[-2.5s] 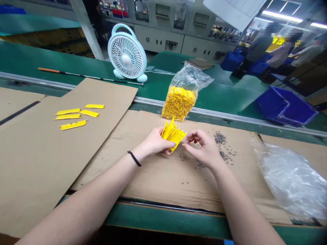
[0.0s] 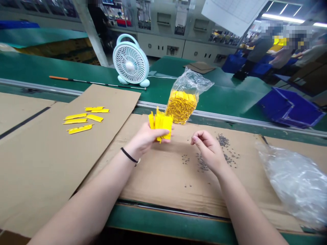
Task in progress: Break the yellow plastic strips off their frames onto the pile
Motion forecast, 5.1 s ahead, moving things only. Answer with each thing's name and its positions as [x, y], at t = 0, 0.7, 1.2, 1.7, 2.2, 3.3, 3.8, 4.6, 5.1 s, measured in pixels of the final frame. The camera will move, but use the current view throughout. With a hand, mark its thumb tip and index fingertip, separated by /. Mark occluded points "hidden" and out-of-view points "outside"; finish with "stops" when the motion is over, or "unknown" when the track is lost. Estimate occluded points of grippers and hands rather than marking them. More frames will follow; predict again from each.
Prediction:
bunch of yellow plastic strips: [161, 125] [174, 136] [175, 136] [91, 115] [168, 131] [175, 137] [151, 118] [168, 128] [175, 133]
left hand: [171, 131]/[171, 125] [185, 147]/[182, 139] [185, 145]/[181, 138] [102, 114]/[91, 109] [177, 138]/[176, 133] [185, 148]/[184, 140] [162, 125]/[158, 120] [178, 136]/[175, 129] [185, 146]/[179, 133]
right hand: [194, 138]/[193, 141] [186, 143]/[186, 146] [188, 139]/[188, 143] [190, 158]/[190, 160] [192, 145]/[193, 149] [186, 142]/[187, 146] [188, 153]/[187, 153] [187, 140]/[187, 140] [183, 143]/[182, 144]

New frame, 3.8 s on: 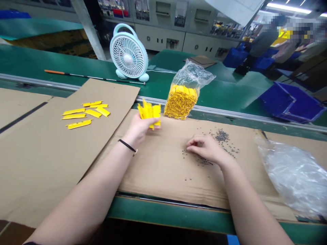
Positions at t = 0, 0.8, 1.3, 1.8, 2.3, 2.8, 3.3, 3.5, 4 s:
bunch of yellow plastic strips: [150, 112] [167, 123] [175, 128] [175, 130] [166, 125] [172, 128] [176, 131] stops
left hand: [162, 120]/[158, 115] [178, 131]/[175, 123] [185, 140]/[179, 127] [186, 142]/[181, 128] [176, 133]/[171, 126] [179, 138]/[177, 130] [184, 141]/[180, 131] [185, 142]/[181, 132] [183, 140]/[178, 130]
right hand: [188, 147]/[187, 148] [187, 135]/[186, 135] [183, 137]/[182, 138] [185, 137]/[183, 134] [189, 149]/[188, 149] [189, 139]/[190, 142] [189, 136]/[190, 142] stops

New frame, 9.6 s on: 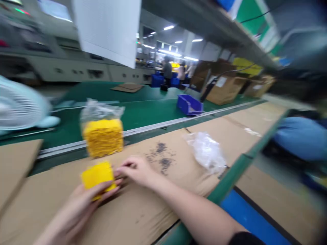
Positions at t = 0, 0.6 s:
left hand: [115, 182]/[115, 172] [113, 188]/[113, 180]
right hand: [116, 171]/[115, 173] [116, 179]/[116, 184]

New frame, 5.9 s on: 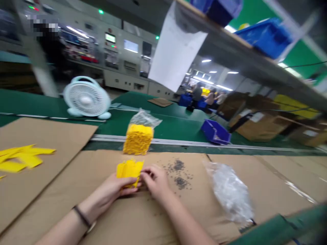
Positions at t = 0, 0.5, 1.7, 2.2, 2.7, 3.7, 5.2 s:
bunch of yellow plastic strips: [130, 172] [128, 176] [130, 176] [130, 175] [33, 160] [130, 175] [135, 179]
yellow plastic strip: hidden hidden hidden hidden [48, 153] [36, 150] [36, 150]
left hand: [141, 177]/[141, 172] [137, 184]/[138, 178] [139, 183]/[140, 178] [140, 183]/[139, 179] [67, 151]/[57, 153] [138, 180]/[139, 176] [144, 185]/[143, 180]
right hand: [143, 175]/[139, 176] [143, 176]/[141, 179] [139, 178]/[141, 180] [142, 174]/[143, 177] [151, 207]/[151, 207] [149, 173]/[150, 177] [146, 176]/[148, 175]

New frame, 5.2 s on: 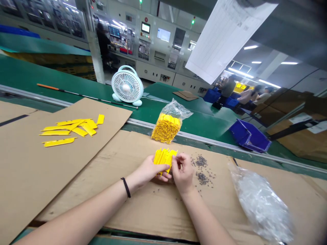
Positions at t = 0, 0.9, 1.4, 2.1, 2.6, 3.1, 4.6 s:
bunch of yellow plastic strips: [165, 159] [163, 156] [163, 154] [163, 155] [163, 155] [165, 157] [158, 160]
left hand: [173, 166]/[171, 162] [171, 163]/[168, 159] [169, 162]/[167, 158] [168, 163]/[167, 159] [167, 163]/[166, 160] [169, 163]/[168, 163] [166, 167]/[163, 169]
right hand: [174, 159]/[176, 158] [172, 156]/[171, 162] [175, 156]/[174, 162] [172, 159]/[170, 164] [172, 160]/[170, 164] [171, 158]/[172, 164] [170, 160]/[168, 166]

